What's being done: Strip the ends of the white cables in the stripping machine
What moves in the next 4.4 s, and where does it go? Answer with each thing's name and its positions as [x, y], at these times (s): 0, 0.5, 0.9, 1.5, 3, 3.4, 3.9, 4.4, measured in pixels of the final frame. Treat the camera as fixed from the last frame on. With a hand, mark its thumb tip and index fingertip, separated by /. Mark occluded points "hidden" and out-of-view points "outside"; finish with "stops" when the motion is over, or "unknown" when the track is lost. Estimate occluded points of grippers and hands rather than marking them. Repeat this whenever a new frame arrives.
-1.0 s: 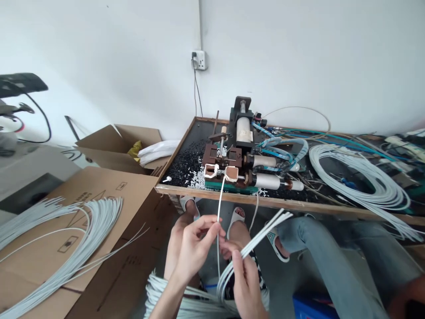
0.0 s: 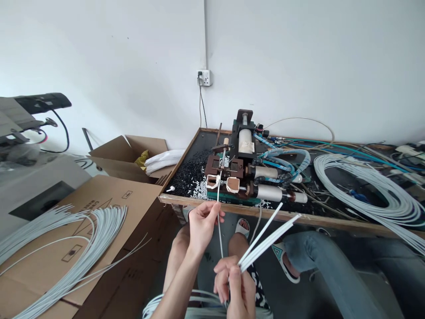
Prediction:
bundle of white cables: [244, 264] [246, 265] [238, 275] [230, 285] [241, 255] [242, 257] [246, 265] hidden
single white cable: [218, 217] [219, 217] [218, 219] [152, 268] hidden hidden hidden hidden
single white cable: hidden hidden hidden hidden [220, 216] [218, 215] [220, 218] [158, 269]
left hand: [221, 202]/[222, 208] [221, 202]/[222, 208] [221, 204]/[220, 201] [153, 264]/[151, 263] [221, 206]/[222, 211] [219, 206]/[220, 213] [223, 206]/[223, 213] [161, 273]/[161, 272]

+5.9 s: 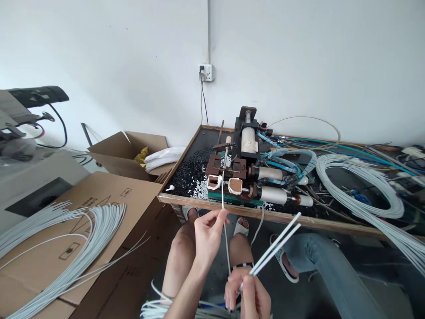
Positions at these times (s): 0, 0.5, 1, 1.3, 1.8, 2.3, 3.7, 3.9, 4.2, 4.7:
bundle of white cables: [232, 301] [221, 308] [209, 315] outside outside outside outside outside outside outside
single white cable: [224, 223] [223, 222] [214, 239] [161, 288] hidden hidden hidden hidden hidden hidden
single white cable: hidden hidden hidden hidden [224, 250] [222, 223] [219, 221] [213, 241] [150, 301] hidden
single white cable: hidden hidden hidden hidden [233, 271] [255, 263] hidden hidden outside [205, 263]
left hand: [227, 210]/[228, 226] [225, 209]/[227, 224] [213, 237]/[216, 239] [152, 276]/[135, 308] [227, 251]/[229, 271] [226, 209]/[228, 224] [221, 205]/[221, 218] [215, 228]/[212, 243] [151, 284]/[134, 316] [208, 261]/[212, 276]

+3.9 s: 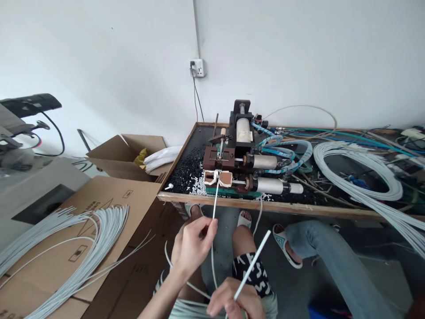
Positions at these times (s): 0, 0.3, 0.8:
bundle of white cables: [196, 309] [196, 309] [203, 316]
single white cable: [212, 232] [158, 291] hidden
single white cable: hidden [226, 303] [206, 253]
left hand: [214, 220]/[213, 234] [158, 276]/[144, 304] [209, 251]/[214, 264]

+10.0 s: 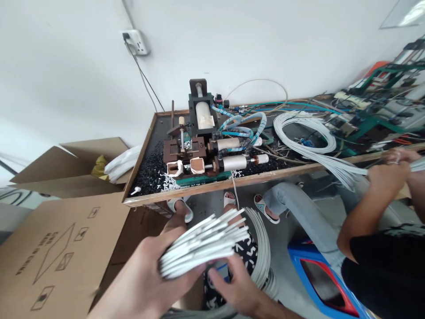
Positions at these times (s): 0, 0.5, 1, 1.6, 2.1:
coiled bundle of white cables: [196, 248] [221, 231] [216, 244] [219, 248] [218, 249]
single white cable: hidden hidden [206, 224] [208, 224] [196, 227]
left hand: [205, 264]/[201, 254] [216, 231]/[221, 221] [203, 229]/[205, 238] [204, 229]/[207, 235] [195, 233]/[197, 238]

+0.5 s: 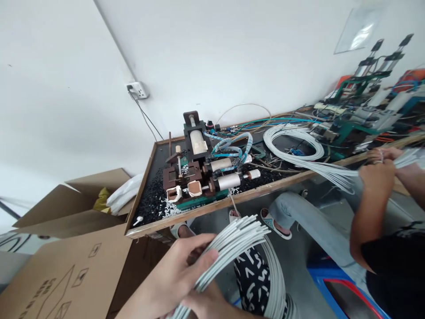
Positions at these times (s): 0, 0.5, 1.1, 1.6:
coiled bundle of white cables: [222, 253] [220, 268] [225, 273] [223, 274]
single white cable: hidden [208, 247] [209, 247] [198, 251]
left hand: [217, 253]/[222, 242] [205, 253]/[208, 263] [206, 252]/[209, 259] [197, 258]/[200, 264]

